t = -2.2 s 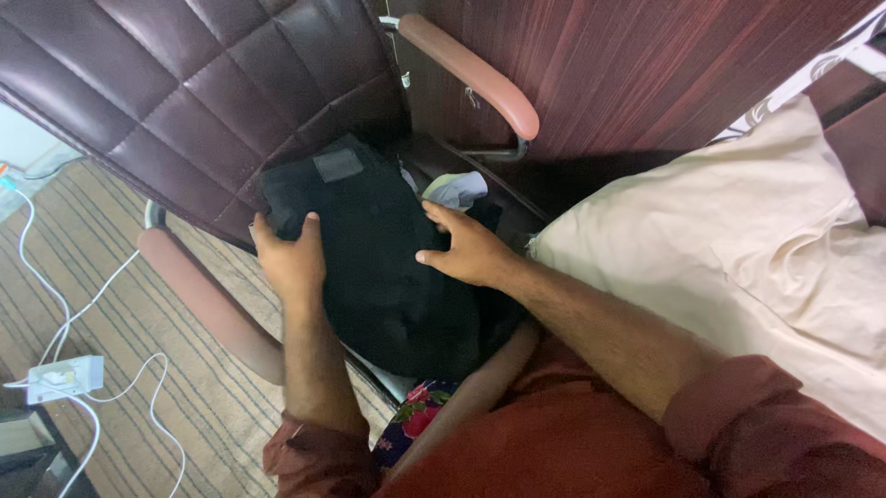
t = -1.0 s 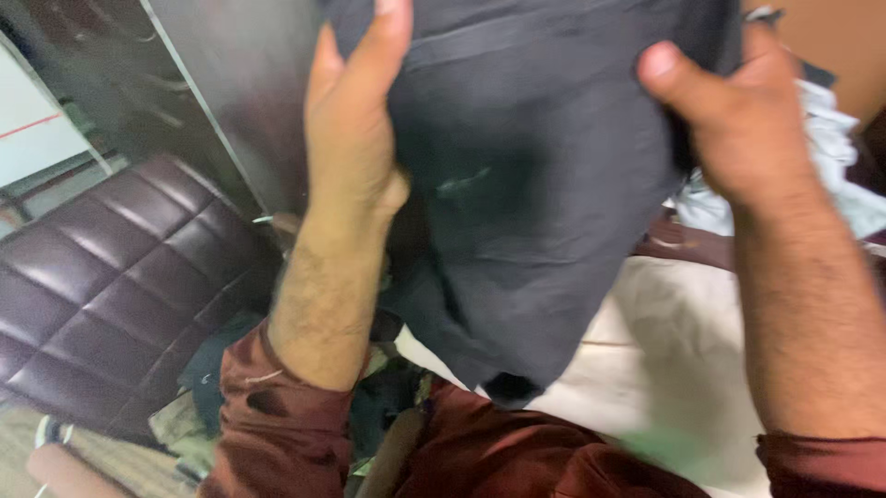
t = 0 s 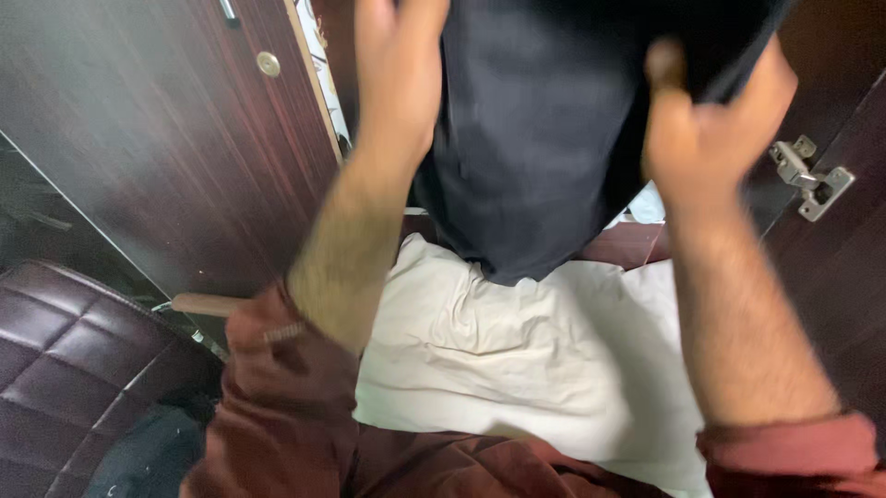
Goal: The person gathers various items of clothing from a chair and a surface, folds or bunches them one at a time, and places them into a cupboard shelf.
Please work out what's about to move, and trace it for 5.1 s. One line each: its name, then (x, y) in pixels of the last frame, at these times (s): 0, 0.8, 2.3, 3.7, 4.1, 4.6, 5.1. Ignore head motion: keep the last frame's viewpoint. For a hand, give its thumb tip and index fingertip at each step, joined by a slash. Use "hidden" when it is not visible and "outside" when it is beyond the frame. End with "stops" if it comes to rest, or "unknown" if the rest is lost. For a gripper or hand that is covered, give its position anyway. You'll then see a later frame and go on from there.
black jeans: (547, 125) (534, 357) (546, 379) (527, 333) (523, 337) (541, 340) (504, 338)
right hand: (660, 78)/(687, 63) (625, 306)/(621, 302) (594, 313)/(568, 306) (536, 298)/(532, 259) (536, 323)/(527, 281) (531, 321)/(528, 306) (531, 366)/(504, 290)

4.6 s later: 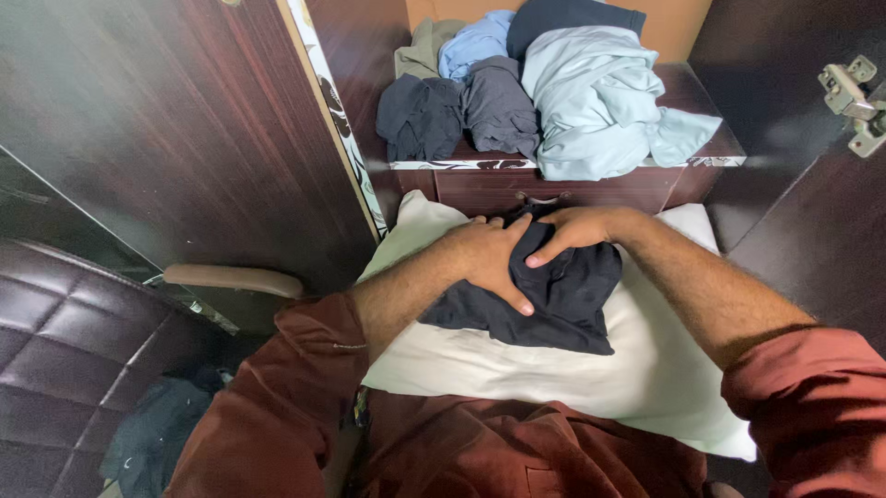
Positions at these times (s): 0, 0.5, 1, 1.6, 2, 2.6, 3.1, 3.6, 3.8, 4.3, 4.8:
black jeans: (547, 288) (507, 286) (543, 269) (516, 255) (514, 263) (558, 226) (744, 86) (734, 56) (733, 54) (738, 72) (738, 72)
left hand: (523, 315)/(526, 214) (504, 273)/(500, 245) (527, 288)/(509, 216) (502, 272)/(510, 218) (512, 274)/(507, 236) (532, 215)/(537, 213) (677, 65)/(710, 81) (661, 78)/(692, 90) (651, 92)/(670, 108) (489, 190)/(502, 191) (230, 354)/(233, 346)
right hand: (535, 267)/(531, 251) (534, 313)/(506, 235) (542, 269)/(535, 226) (523, 282)/(512, 209) (545, 294)/(513, 217) (585, 207)/(659, 147) (707, 129)/(812, 45) (672, 90)/(716, 29) (668, 96)/(697, 41) (498, 193)/(486, 162) (229, 371)/(211, 359)

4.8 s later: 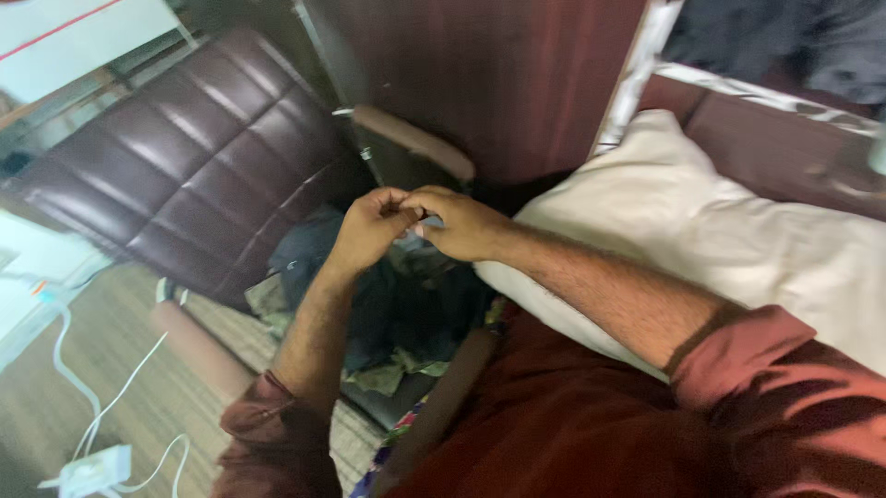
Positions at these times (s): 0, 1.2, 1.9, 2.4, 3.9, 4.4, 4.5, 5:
dark grey pinstriped trousers: (353, 290) (344, 273) (801, 62) outside outside outside outside outside
left hand: (417, 211)/(419, 204) (334, 258)/(302, 233) (720, 83)/outside outside outside outside outside outside
right hand: (419, 229)/(405, 208) (359, 243)/(373, 241) (837, 33)/outside outside outside outside outside outside

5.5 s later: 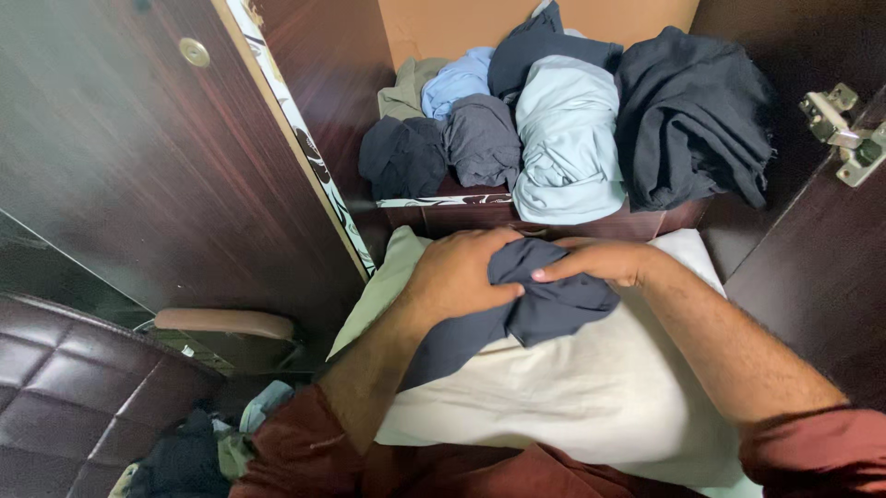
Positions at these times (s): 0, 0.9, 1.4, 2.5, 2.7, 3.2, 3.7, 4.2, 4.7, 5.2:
dark grey pinstriped trousers: (526, 297) (533, 267) (550, 260) (556, 283) (574, 272) (598, 244) (556, 260) (556, 253) (610, 247) (605, 257)
left hand: (519, 293)/(519, 235) (541, 219)/(514, 186) (541, 230)/(506, 190) (579, 230)/(566, 191) (566, 268)/(558, 190) (521, 232)/(501, 259) (539, 227)/(541, 225) (543, 212)/(517, 201) (546, 266)/(540, 257) (538, 224)/(510, 216)
right hand: (541, 276)/(524, 265) (556, 254)/(545, 233) (593, 239)/(548, 249) (591, 256)/(567, 248) (616, 237)/(580, 236) (655, 224)/(599, 224) (596, 262)/(559, 245) (576, 253)/(597, 215) (657, 220)/(608, 211) (665, 226)/(608, 210)

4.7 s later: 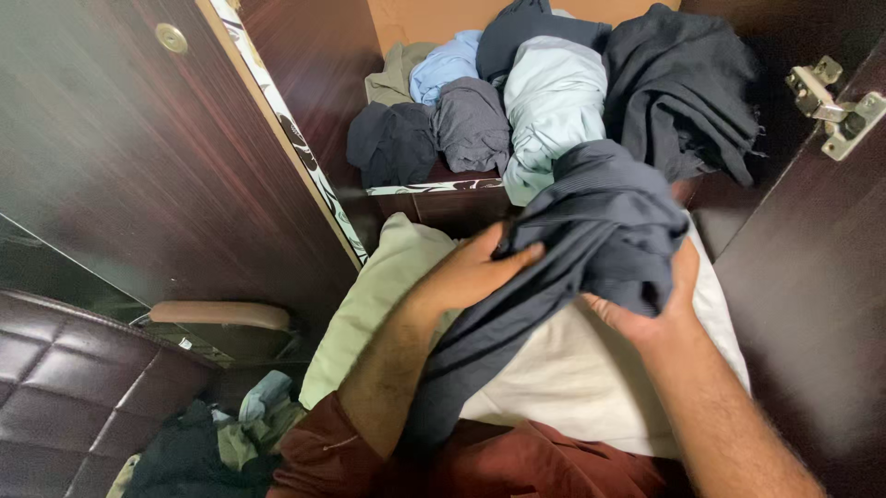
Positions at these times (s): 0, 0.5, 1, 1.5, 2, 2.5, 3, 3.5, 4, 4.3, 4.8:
dark grey pinstriped trousers: (598, 232) (594, 241) (536, 256) (545, 267) (548, 246) (526, 255) (559, 253) (539, 259) (508, 151) (448, 88) (391, 119)
left hand: (536, 252)/(530, 243) (527, 210)/(500, 203) (480, 208)/(514, 225) (520, 220)/(500, 200) (488, 208)/(519, 219) (492, 200)/(495, 206) (493, 219)/(526, 237) (483, 222)/(516, 241) (415, 160)/(428, 141) (380, 107)/(386, 91) (378, 153)/(362, 130)
right hand: (644, 204)/(597, 196) (652, 209)/(596, 195) (601, 233)/(575, 223) (563, 260)/(560, 226) (606, 236)/(568, 231) (572, 246)/(560, 225) (603, 231)/(560, 232) (580, 238)/(540, 238) (526, 122)/(523, 114) (453, 75)/(491, 2) (390, 82)/(401, 58)

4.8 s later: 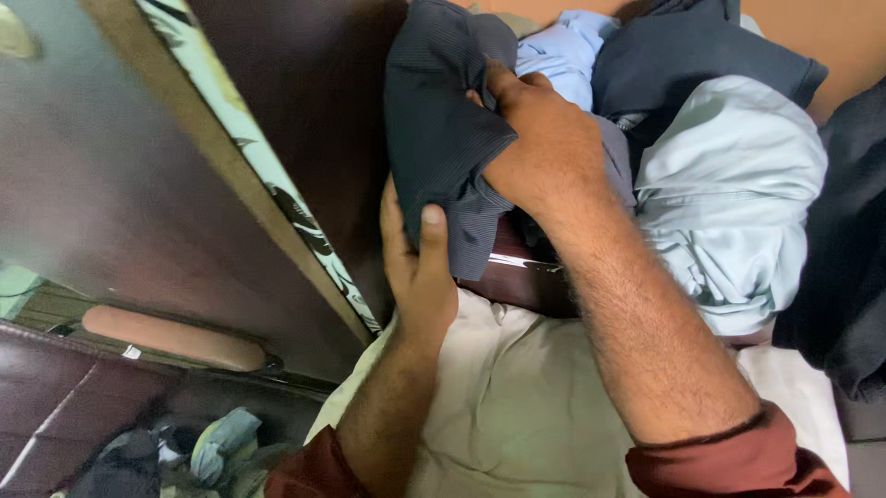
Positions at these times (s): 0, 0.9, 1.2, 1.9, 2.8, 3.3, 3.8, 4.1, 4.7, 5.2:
small black shorts: (122, 470) (122, 470) (122, 470) (122, 470) outside (181, 445) (525, 250) (644, 449) (607, 425) (598, 410)
left hand: (432, 213)/(411, 164) (450, 275)/(389, 221) (376, 318)/(329, 267) outside/(127, 477) outside (83, 487)/(27, 446) outside/(457, 401) outside/(714, 395) (590, 429)/(585, 369) (522, 394)/(508, 370)
right hand: (469, 102)/(489, 63) (501, 229)/(559, 133) (413, 315)/(452, 223) (152, 494)/(160, 450) outside (165, 386)/(147, 421) (755, 448)/(504, 230) (675, 425)/(630, 362) (690, 408)/(651, 368) (762, 467)/(766, 395)

